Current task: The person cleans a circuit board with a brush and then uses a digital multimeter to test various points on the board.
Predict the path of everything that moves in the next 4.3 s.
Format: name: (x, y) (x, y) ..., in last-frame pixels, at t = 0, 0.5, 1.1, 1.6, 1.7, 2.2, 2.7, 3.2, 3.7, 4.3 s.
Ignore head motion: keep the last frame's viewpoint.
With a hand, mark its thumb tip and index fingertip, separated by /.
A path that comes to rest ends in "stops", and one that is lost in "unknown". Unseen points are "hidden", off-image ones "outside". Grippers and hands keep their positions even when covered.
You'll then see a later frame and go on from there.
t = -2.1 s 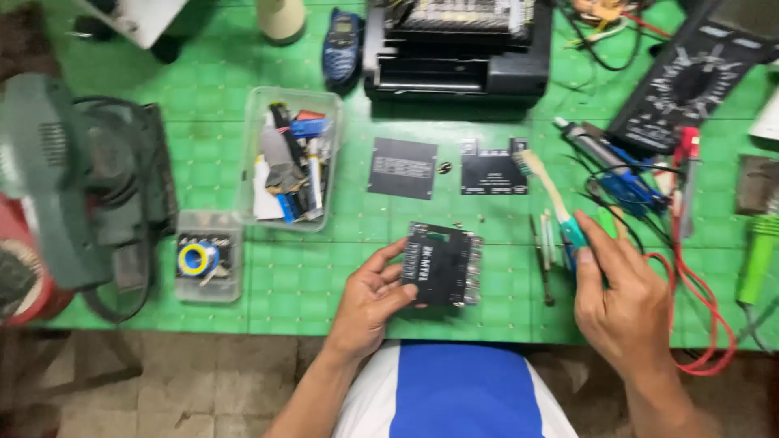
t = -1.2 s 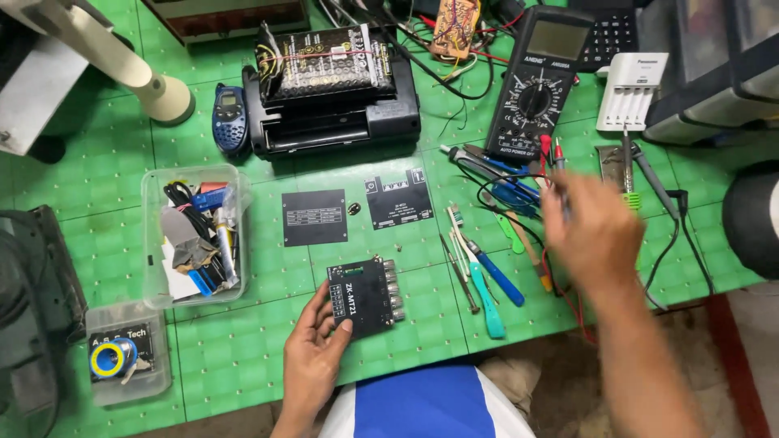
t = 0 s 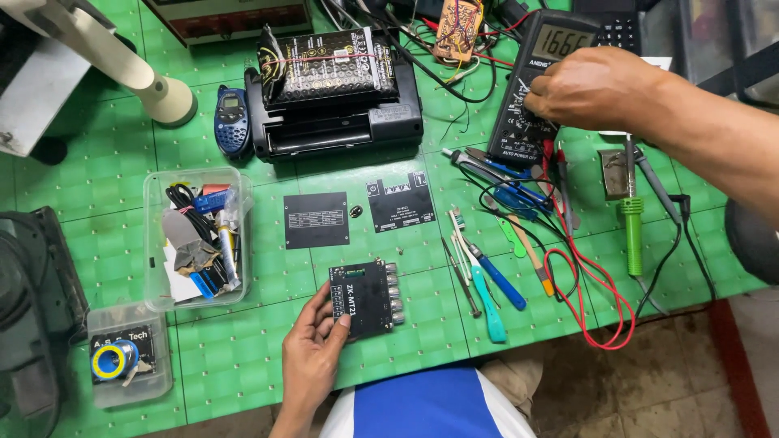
right hand: (567, 90)/(554, 102) (539, 110)/(553, 97) (537, 111)/(561, 96) (540, 111)/(561, 96) (538, 109)/(562, 99) (571, 152)/(566, 146) (562, 139)/(570, 141) (543, 97)/(549, 123) (537, 94)/(541, 118) (535, 99)/(538, 117)

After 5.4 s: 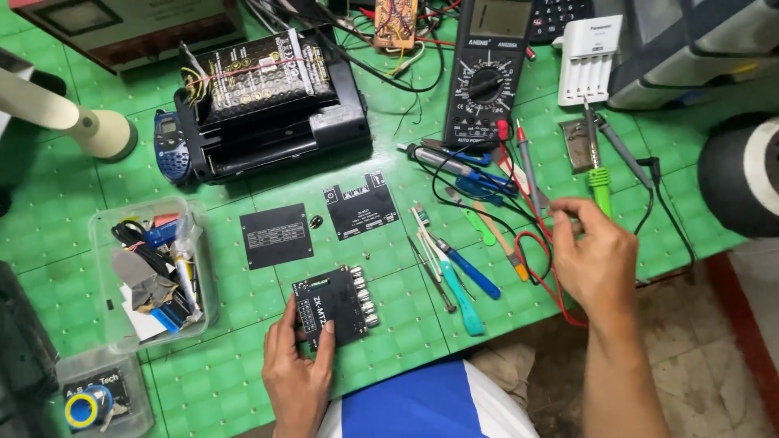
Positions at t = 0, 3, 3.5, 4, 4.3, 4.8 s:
red and grey multimeter probe: (528, 168) (593, 261) (587, 259) (574, 224) (561, 210) (547, 125)
right hand: (561, 216)/(553, 210) (569, 258)/(575, 264) (564, 257)/(566, 255) (558, 227)/(553, 219) (531, 213)/(534, 206) (525, 133)/(519, 125)

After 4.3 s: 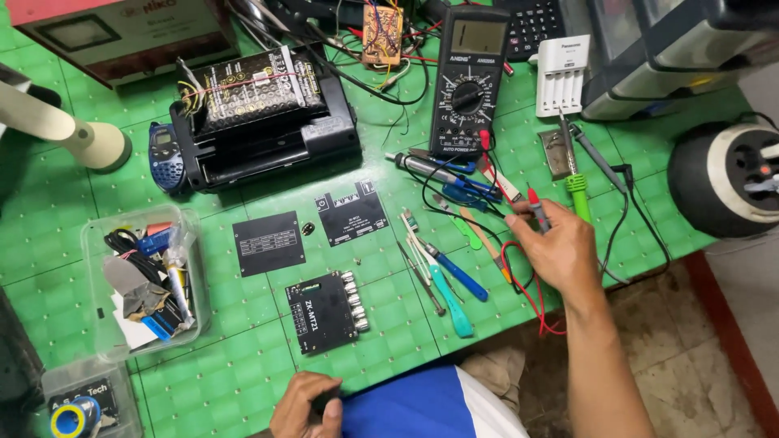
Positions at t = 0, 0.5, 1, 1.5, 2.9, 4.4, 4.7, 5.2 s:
teal and white toothbrush: (436, 274) (436, 274) (436, 274) (436, 274) (436, 274) (451, 258) (447, 249) (447, 249)
red and grey multimeter probe: (540, 215) (525, 136) (566, 175) (501, 315) (518, 290) (467, 242) (485, 265) (451, 336)
black multimeter probe: hidden hidden (538, 121) (469, 244) (357, 318) (342, 364) (341, 368) (309, 372)
thin metal screwdriver: (420, 279) (420, 279) (420, 279) (420, 279) (420, 279) (437, 250) (439, 257) (439, 257)
blue-handled tool: (456, 271) (456, 271) (456, 271) (456, 271) (456, 271) hidden (469, 250) (474, 251)
left hand: (334, 399)/(338, 382) (339, 381)/(343, 374) (327, 384)/(332, 380) (342, 347)/(333, 342) (365, 320)/(361, 309) (345, 366)/(349, 354) (342, 370)/(347, 361) (310, 374)/(318, 364)
right hand: (512, 219)/(515, 212) (504, 143)/(499, 136) (539, 155)/(538, 152) (464, 290)/(462, 287) (522, 300)/(514, 266) (439, 272)/(456, 263) (491, 300)/(464, 281) (427, 322)/(438, 308)

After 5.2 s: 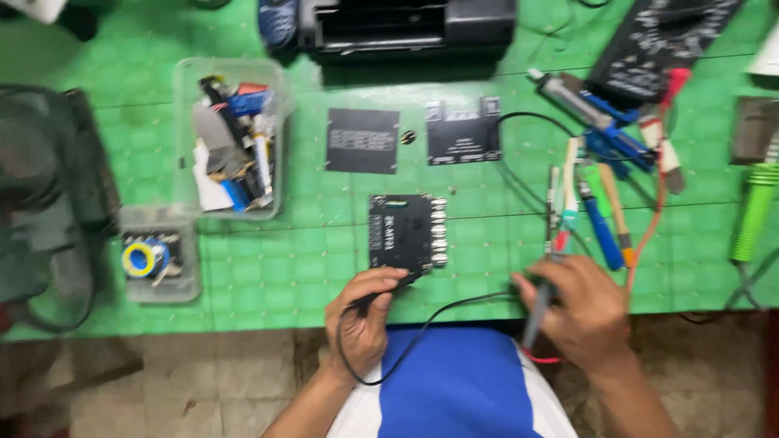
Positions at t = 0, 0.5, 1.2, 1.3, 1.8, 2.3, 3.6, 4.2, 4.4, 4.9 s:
red and grey multimeter probe: (540, 304) (637, 300) (557, 323) (543, 317) (577, 283) (685, 342) (530, 292) (519, 289) (516, 286) (509, 281)
black multimeter probe: (382, 292) (381, 289) (381, 282) (377, 282) (376, 279) (375, 280) (382, 275) stops
left hand: (383, 294)/(392, 287) (379, 291)/(384, 283) (379, 285)/(384, 275) (383, 283)/(386, 273) (384, 280)/(383, 271) (384, 283)/(379, 272) (388, 279)/(385, 268) stops
right hand: (513, 280)/(536, 270) (608, 263)/(616, 255) (527, 294)/(528, 270) (518, 291)/(524, 268) (553, 257)/(559, 241) (664, 303)/(674, 292) (496, 276)/(492, 258) (477, 276)/(478, 260) (473, 275)/(476, 257) (470, 266)/(468, 265)

